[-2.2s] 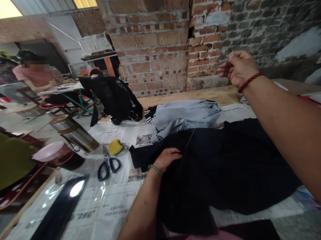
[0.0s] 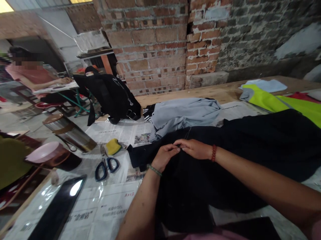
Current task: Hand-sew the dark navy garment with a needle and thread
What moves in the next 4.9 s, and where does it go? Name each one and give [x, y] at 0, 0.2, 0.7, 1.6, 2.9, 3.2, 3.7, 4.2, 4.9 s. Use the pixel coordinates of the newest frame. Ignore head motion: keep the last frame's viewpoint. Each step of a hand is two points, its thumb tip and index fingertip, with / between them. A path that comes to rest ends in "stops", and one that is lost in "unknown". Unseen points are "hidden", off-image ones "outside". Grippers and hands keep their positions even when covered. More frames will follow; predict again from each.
dark navy garment: [218, 167] [218, 168] [219, 152] [226, 149] [222, 151] [222, 151] [223, 151] [231, 152] [250, 164]
sewing needle with thread: [178, 145] [179, 142] [179, 148] [187, 140] [208, 78] [215, 74] [227, 67] [187, 142] [206, 152]
left hand: [181, 149]/[181, 150] [181, 149]/[180, 150] [180, 149]/[180, 151] [185, 151]/[184, 153] [184, 155]/[181, 156] [176, 148]/[173, 147] [174, 149]/[174, 148] [183, 156]/[184, 155] [184, 204]/[180, 202]
right hand: [183, 148]/[174, 145] [186, 145]/[178, 143] [181, 150]/[178, 150] [188, 140]/[187, 143] [208, 80]/[208, 79] [214, 75]/[214, 74] [222, 70]/[222, 69] [188, 144]/[185, 145] [209, 155]/[202, 154]

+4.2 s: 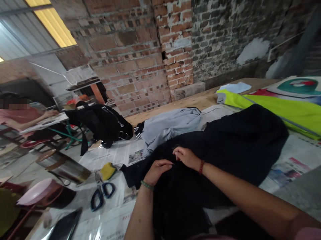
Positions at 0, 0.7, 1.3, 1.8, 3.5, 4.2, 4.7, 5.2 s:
dark navy garment: [211, 153] [226, 160] [219, 163] [220, 165] [207, 166] [215, 170] stops
sewing needle with thread: [175, 153] [192, 158] [191, 156] [189, 158] [218, 173] [181, 179] [181, 179] [181, 176]
left hand: [172, 166]/[174, 165] [175, 210]/[172, 209] [153, 187]/[157, 180] [149, 189]/[152, 184] [174, 178]/[175, 178] [175, 177]/[176, 174] [177, 178]/[177, 176] [180, 184]/[183, 178]
right hand: [176, 154]/[173, 155] [194, 160]/[189, 160] [193, 159]/[189, 156] [192, 160]/[188, 158] [223, 174]/[212, 177] [185, 182]/[183, 185] [184, 181]/[183, 184] [186, 180]/[181, 175]

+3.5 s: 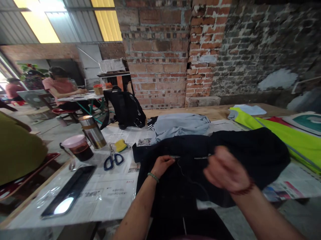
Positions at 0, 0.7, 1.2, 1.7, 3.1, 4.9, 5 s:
dark navy garment: [205, 159] [211, 165] [211, 164] [211, 164] [211, 160] [208, 166] [209, 166]
sewing needle with thread: [213, 153] [180, 164] [180, 164] [181, 162] [182, 155] [210, 90] [211, 85]
left hand: [175, 160]/[176, 162] [176, 160]/[177, 159] [177, 161]/[178, 160] [179, 167]/[182, 163] [178, 163]/[179, 164] stops
right hand: [216, 153]/[208, 157] [183, 166]/[180, 169] [182, 166]/[180, 169] [184, 166]/[181, 162] [183, 152]/[184, 155] [214, 89]/[210, 91] [218, 87]/[211, 89]

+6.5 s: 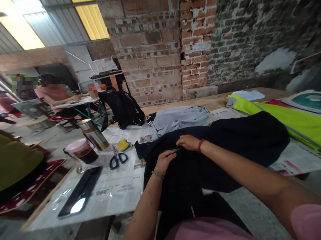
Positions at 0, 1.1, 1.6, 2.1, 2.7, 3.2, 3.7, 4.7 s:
dark navy garment: [207, 159] [208, 165] [210, 148] [209, 151] [208, 152] [205, 155] stops
sewing needle with thread: [177, 145] [175, 149] [174, 151] [176, 150] [174, 147] [176, 118] [188, 92] [187, 107]
right hand: [179, 144]/[176, 147] [179, 152]/[174, 153] [178, 156]/[174, 152] [178, 151]/[177, 152] [176, 147]/[175, 149] [178, 120]/[176, 117] [188, 94]/[187, 93] [188, 107]/[188, 108]

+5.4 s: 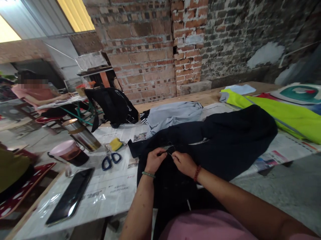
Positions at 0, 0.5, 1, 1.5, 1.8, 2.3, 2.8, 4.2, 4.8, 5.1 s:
dark navy garment: [201, 149] [201, 150] [202, 144] [204, 143] [205, 143] [205, 145] [206, 147] [205, 147] [200, 159] [200, 154]
sewing needle with thread: [171, 154] [171, 152] [176, 139] [179, 142] [196, 153] [186, 155] [178, 148] [166, 150] [165, 131] [166, 115]
left hand: [167, 154]/[167, 152] [171, 156]/[173, 156] [166, 156]/[170, 156] [166, 156]/[169, 156] [165, 156]/[168, 156] [165, 156]/[169, 156] [166, 156]/[170, 156] [166, 157]/[167, 152] stops
right hand: [174, 157]/[171, 159] [174, 157]/[171, 156] [176, 140]/[176, 139] [183, 141]/[181, 135] [202, 154]/[197, 146] [188, 157]/[186, 156] [180, 148]/[179, 150] [167, 150]/[169, 153] [165, 128]/[166, 130] [166, 115]/[165, 112]

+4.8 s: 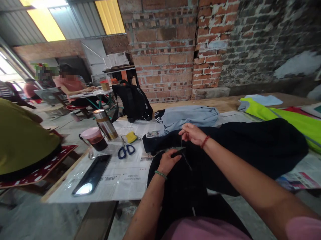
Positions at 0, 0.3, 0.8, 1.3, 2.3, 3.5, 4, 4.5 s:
dark navy garment: [215, 163] [215, 158] [218, 156] [218, 156] [219, 156] [216, 165] [218, 166] [217, 169]
sewing needle with thread: [182, 130] [185, 114] [201, 90] [215, 68] [217, 70] [177, 147] stops
right hand: [182, 127]/[183, 129] [185, 115]/[184, 111] [202, 90]/[203, 88] [215, 69]/[215, 67] [217, 73]/[218, 70] [181, 146]/[177, 149] [181, 147]/[177, 151] [180, 150]/[175, 152]

